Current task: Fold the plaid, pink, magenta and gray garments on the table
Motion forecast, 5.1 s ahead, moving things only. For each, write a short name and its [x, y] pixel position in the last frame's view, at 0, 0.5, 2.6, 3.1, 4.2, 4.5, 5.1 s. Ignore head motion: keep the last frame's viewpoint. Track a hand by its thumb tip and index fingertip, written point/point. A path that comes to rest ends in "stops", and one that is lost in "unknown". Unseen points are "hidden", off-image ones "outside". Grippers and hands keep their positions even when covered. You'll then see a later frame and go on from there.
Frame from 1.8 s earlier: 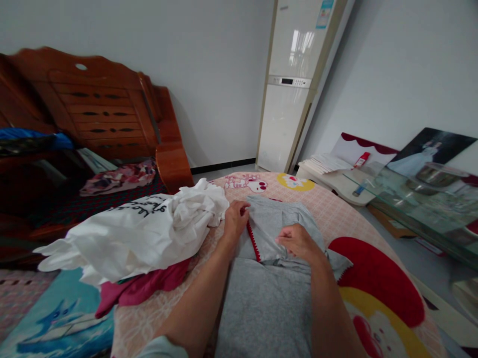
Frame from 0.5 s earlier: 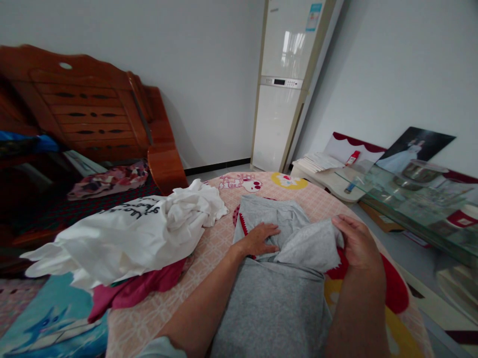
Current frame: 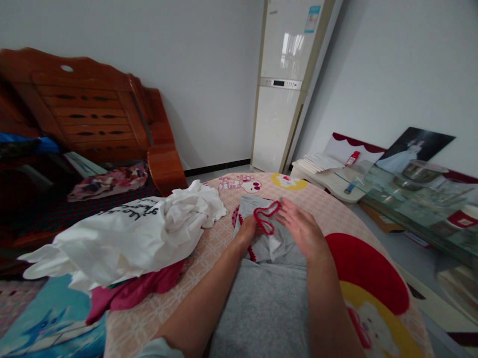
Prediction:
left hand: [263, 215]/[272, 219] [252, 219]/[254, 218] [231, 215]/[231, 217] [232, 215]/[230, 217] [263, 224]/[263, 225] [254, 225]/[251, 233] [257, 251]/[246, 249]
right hand: [295, 208]/[288, 200] [310, 224]/[309, 215] unknown

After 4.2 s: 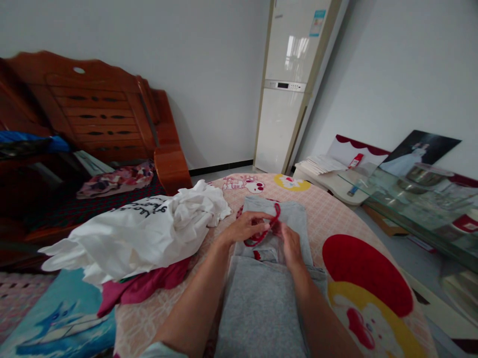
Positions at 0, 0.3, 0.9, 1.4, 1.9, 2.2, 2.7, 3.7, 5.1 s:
gray shirt with red trim: [269, 273] [268, 272] [268, 273] [268, 273] [268, 273] [270, 274] [276, 277] [278, 280] [276, 245]
left hand: [268, 224]/[267, 225] [258, 225]/[255, 233] [261, 250]/[250, 248] [262, 249]/[251, 248] [261, 255]/[251, 253] [264, 250]/[263, 247] [275, 264]/[277, 257] [244, 295]/[249, 292] [251, 198]/[257, 196]

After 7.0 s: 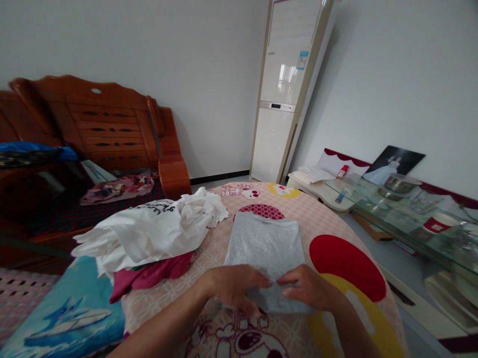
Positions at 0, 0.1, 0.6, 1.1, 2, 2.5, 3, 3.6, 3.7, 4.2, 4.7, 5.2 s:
gray shirt with red trim: [267, 259] [267, 261] [269, 266] [268, 268] [269, 269] [270, 269] [269, 267] [269, 267] [269, 266] [270, 267] [264, 268] [264, 267]
left hand: [258, 304]/[275, 284] [266, 270]/[273, 256] [268, 235]/[266, 223] [265, 231]/[264, 221] [265, 231]/[264, 221] [265, 232]/[264, 221] [288, 226]/[288, 225] [286, 222]/[286, 224] [286, 221]/[285, 224] [282, 220]/[286, 217] [249, 219]/[252, 212] [240, 216]/[238, 220]
right hand: [288, 284]/[278, 278] [284, 262]/[276, 255] [278, 232]/[277, 224] [299, 226]/[297, 225] [295, 225]/[293, 223] [293, 225]/[290, 224] [292, 227]/[289, 226] [292, 224]/[290, 226] [292, 224]/[290, 226] [299, 224]/[296, 223] [282, 231]/[280, 224] [300, 225]/[300, 232]

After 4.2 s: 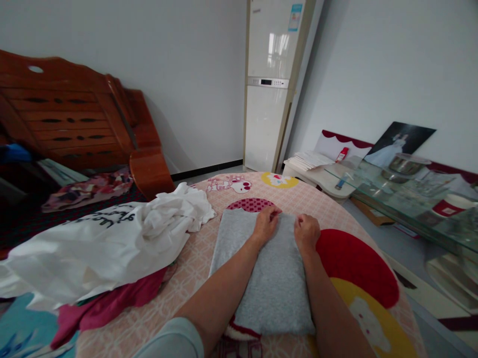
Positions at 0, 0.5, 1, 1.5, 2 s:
left hand: [277, 217]/[282, 213] [239, 218]/[242, 209] [227, 215]/[226, 219] [230, 219]/[232, 220] [231, 219]/[234, 218]
right hand: [297, 219]/[294, 218] [278, 228]/[276, 220] [299, 220]/[299, 227] [293, 225]/[296, 229] [296, 226]/[297, 230]

